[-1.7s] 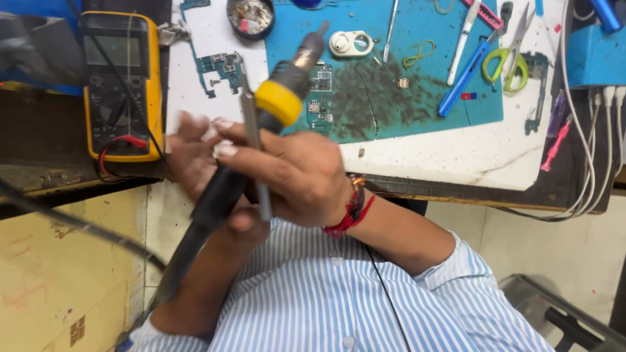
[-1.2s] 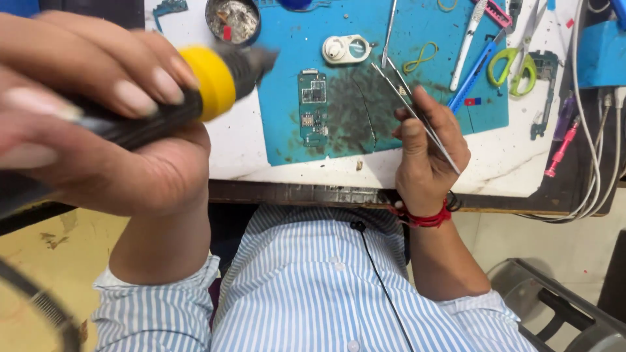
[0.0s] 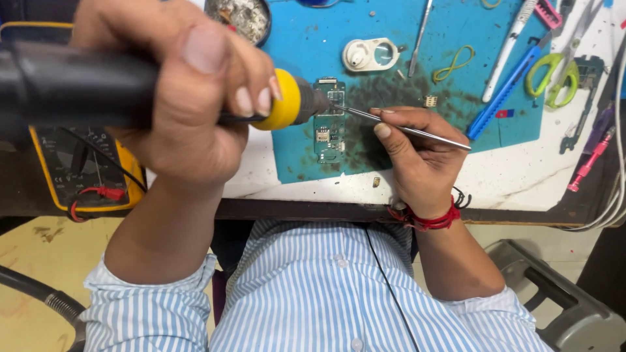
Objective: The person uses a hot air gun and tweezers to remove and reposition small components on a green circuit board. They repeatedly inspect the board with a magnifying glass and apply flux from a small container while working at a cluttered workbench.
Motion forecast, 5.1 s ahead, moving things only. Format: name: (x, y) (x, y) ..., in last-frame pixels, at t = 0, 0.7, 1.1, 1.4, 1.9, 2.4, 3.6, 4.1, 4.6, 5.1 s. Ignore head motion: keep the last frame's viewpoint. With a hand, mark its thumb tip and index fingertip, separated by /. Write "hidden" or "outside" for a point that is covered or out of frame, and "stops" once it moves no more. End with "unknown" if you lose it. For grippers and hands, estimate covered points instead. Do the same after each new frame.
black and yellow hot air gun: (137, 90) (157, 93) (154, 95) (154, 89) (156, 74) (155, 70) (196, 63) (197, 62) (180, 61) (180, 66)
left hand: (200, 34)/(195, 66) (241, 46)/(230, 75) (244, 46)/(228, 77) (248, 37)/(234, 75) (249, 32)/(234, 56) (250, 32)/(234, 56) (305, 33)/(292, 82) (299, 37)/(285, 88) (281, 32)/(273, 76) (287, 31)/(282, 79)

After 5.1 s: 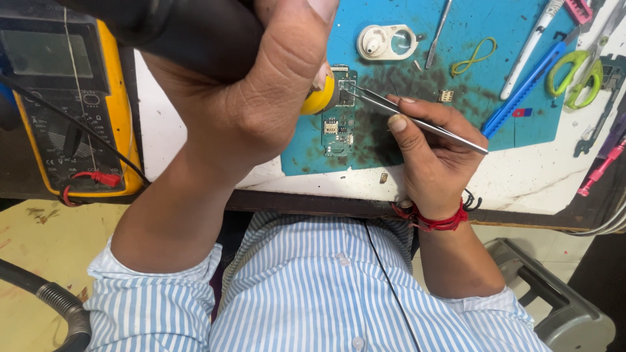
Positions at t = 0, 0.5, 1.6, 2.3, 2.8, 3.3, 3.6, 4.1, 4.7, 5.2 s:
black and yellow hot air gun: (201, 37) (199, 36) (184, 40) (182, 43) stops
left hand: (323, 4)/(313, 59) (314, 4)/(308, 53) (305, 9)/(296, 49) (294, 11)/(269, 24) (293, 13)/(281, 51) (300, 10)/(291, 50) (300, 11)/(291, 49) (295, 19)/(278, 44) (293, 21)/(272, 27) (295, 18)/(276, 47)

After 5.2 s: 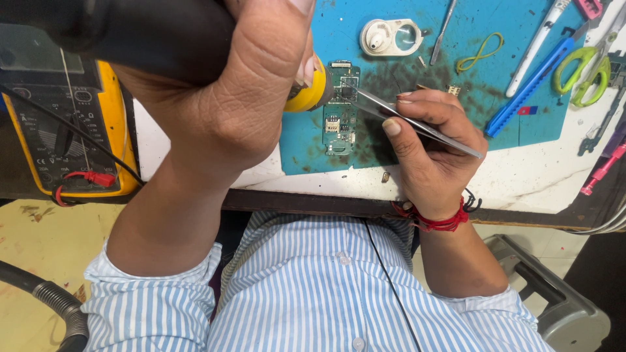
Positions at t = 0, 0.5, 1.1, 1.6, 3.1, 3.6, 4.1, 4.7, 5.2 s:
black and yellow hot air gun: (171, 37) (168, 38) (166, 41) (165, 41) (161, 41) (161, 43) (157, 45) stops
left hand: (292, 9)/(273, 40) (293, 8)/(274, 41) (290, 11)/(273, 38) (288, 2)/(265, 21) (282, 4)/(254, 12) (286, 7)/(263, 19) (288, 5)/(266, 23) stops

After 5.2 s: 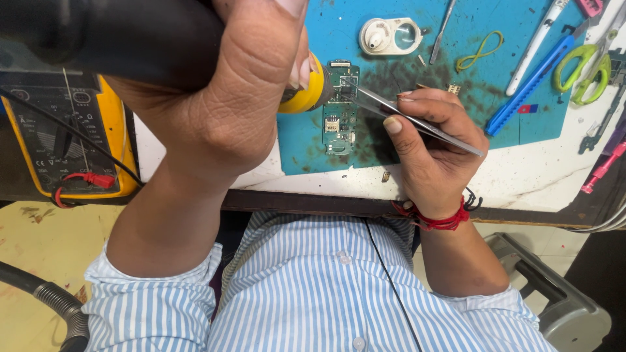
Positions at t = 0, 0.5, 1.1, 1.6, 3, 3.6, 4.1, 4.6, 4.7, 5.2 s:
black and yellow hot air gun: (156, 44) (158, 44) (157, 47) (150, 47) outside outside hidden hidden hidden hidden
metal tweezers: (418, 121) (417, 122) (416, 122) (419, 120) (424, 135) (427, 123) (422, 136) (417, 144) stops
left hand: (286, 11)/(265, 24) (285, 6)/(275, 27) (250, 30)/(266, 28) (209, 57)/(254, 33) outside/(27, 172) (349, 184)/(333, 185) stops
right hand: (391, 121)/(405, 110) (390, 122)/(404, 111) (389, 123)/(404, 111) (394, 119)/(406, 108) (399, 134)/(407, 118) (405, 120)/(413, 105) (404, 131)/(412, 118) (396, 143)/(407, 128) stops

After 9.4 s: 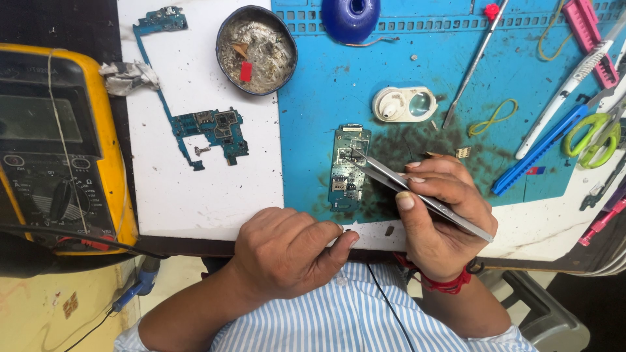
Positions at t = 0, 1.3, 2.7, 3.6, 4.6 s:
metal tweezers: (424, 198) (439, 193) (397, 236) (444, 194) (416, 229)
small green circuit board: (348, 167) (348, 167) (348, 167) (365, 175) (369, 174)
white magnifying glass: (404, 104) (404, 104) (354, 229) (275, 193) (340, 196)
left hand: (353, 235)/(331, 236) (351, 235)/(332, 234) (345, 255)/(361, 240) (291, 223)/(267, 189) (349, 213)/(334, 183)
right hand: (403, 192)/(414, 182) (427, 191)/(433, 174) (363, 266)/(382, 246) (421, 187)/(427, 183) (395, 218)/(409, 205)

